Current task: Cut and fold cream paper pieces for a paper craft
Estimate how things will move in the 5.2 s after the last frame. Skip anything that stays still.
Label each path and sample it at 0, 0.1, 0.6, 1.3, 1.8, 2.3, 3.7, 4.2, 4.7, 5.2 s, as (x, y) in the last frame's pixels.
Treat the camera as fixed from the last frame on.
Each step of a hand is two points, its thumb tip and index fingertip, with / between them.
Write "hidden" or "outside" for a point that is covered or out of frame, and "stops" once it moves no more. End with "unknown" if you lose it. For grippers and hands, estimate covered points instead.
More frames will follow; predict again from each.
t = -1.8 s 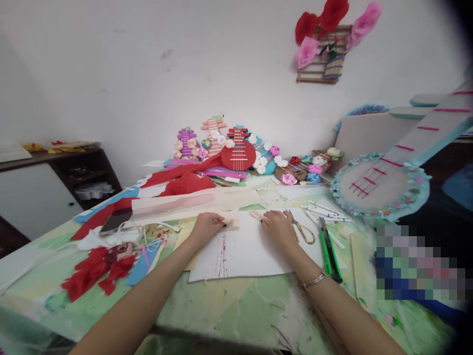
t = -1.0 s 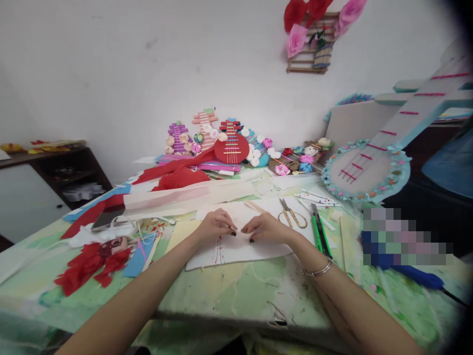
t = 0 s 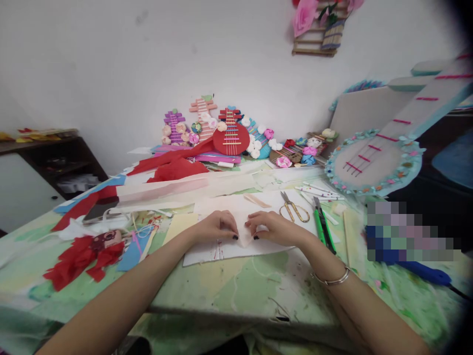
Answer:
left hand: (239, 236)/(239, 237) (239, 232)/(239, 235) (241, 231)/(242, 234) (241, 233)/(239, 230) (239, 234)/(239, 230) (241, 232)/(238, 230) (240, 232)/(239, 231) (239, 234)/(239, 232) (241, 233)/(241, 234) (233, 252)/(248, 246)
right hand: (259, 233)/(253, 239) (257, 230)/(251, 237) (254, 229)/(245, 237) (251, 231)/(245, 230) (252, 230)/(247, 231) (250, 231)/(244, 231) (249, 232)/(242, 236) stops

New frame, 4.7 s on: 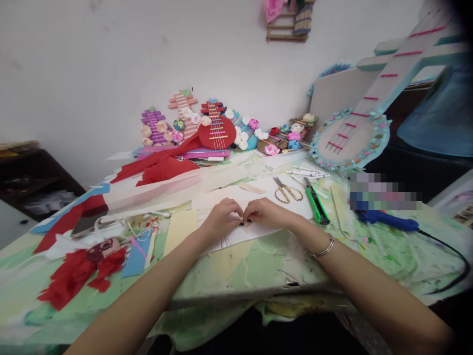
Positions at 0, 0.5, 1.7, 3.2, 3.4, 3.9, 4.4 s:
left hand: (243, 219)/(243, 220) (239, 238)/(252, 229) (246, 247)/(254, 230) (251, 256)/(254, 231) (248, 251)/(252, 235) (247, 251)/(251, 230) (246, 250)/(251, 230)
right hand: (251, 218)/(244, 225) (251, 218)/(245, 224) (250, 218)/(242, 218) (256, 220)/(245, 200) (257, 219)/(247, 200) (260, 229)/(244, 223) (264, 243)/(246, 230)

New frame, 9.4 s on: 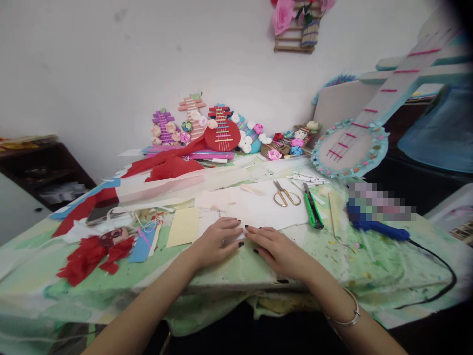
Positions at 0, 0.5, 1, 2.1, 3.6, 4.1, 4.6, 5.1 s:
left hand: (239, 243)/(247, 230) (240, 244)/(248, 230) (240, 244)/(247, 228) (240, 228)/(244, 229) (238, 240)/(250, 236) (236, 238)/(243, 236) (231, 232)/(236, 235) (243, 242)/(246, 226)
right hand: (259, 248)/(244, 236) (259, 248)/(246, 233) (261, 248)/(246, 232) (260, 247)/(244, 234) (260, 247)/(245, 233) (259, 248)/(245, 234) (259, 247)/(245, 234) (263, 235)/(260, 219)

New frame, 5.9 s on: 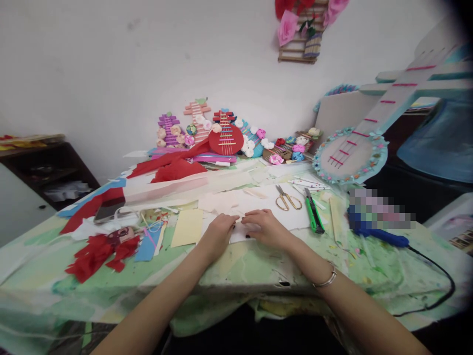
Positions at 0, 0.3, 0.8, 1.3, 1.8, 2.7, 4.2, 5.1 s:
left hand: (232, 225)/(240, 220) (236, 230)/(240, 231) (237, 231)/(242, 231) (239, 224)/(242, 227) (233, 230)/(240, 231) (241, 225)/(245, 227) (235, 230)/(241, 232) (236, 228)/(243, 231)
right hand: (249, 233)/(242, 225) (250, 224)/(246, 227) (255, 224)/(252, 226) (255, 224)/(251, 225) (260, 224)/(253, 226) (254, 227)/(248, 218) (254, 230)/(255, 228) (258, 228)/(254, 230)

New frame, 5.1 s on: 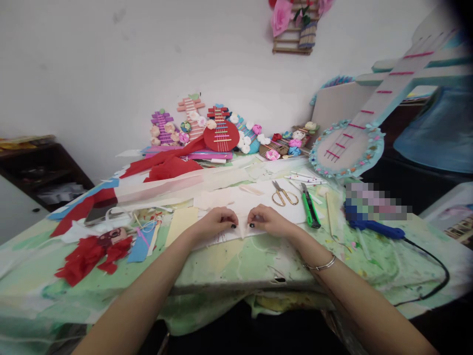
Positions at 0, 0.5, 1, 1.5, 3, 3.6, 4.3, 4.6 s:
right hand: (253, 224)/(250, 227) (251, 224)/(246, 226) (249, 224)/(247, 225) (248, 225)/(246, 226) (249, 227)/(245, 227) (248, 228)/(245, 226) (247, 228)/(241, 228) (247, 228)/(240, 229)

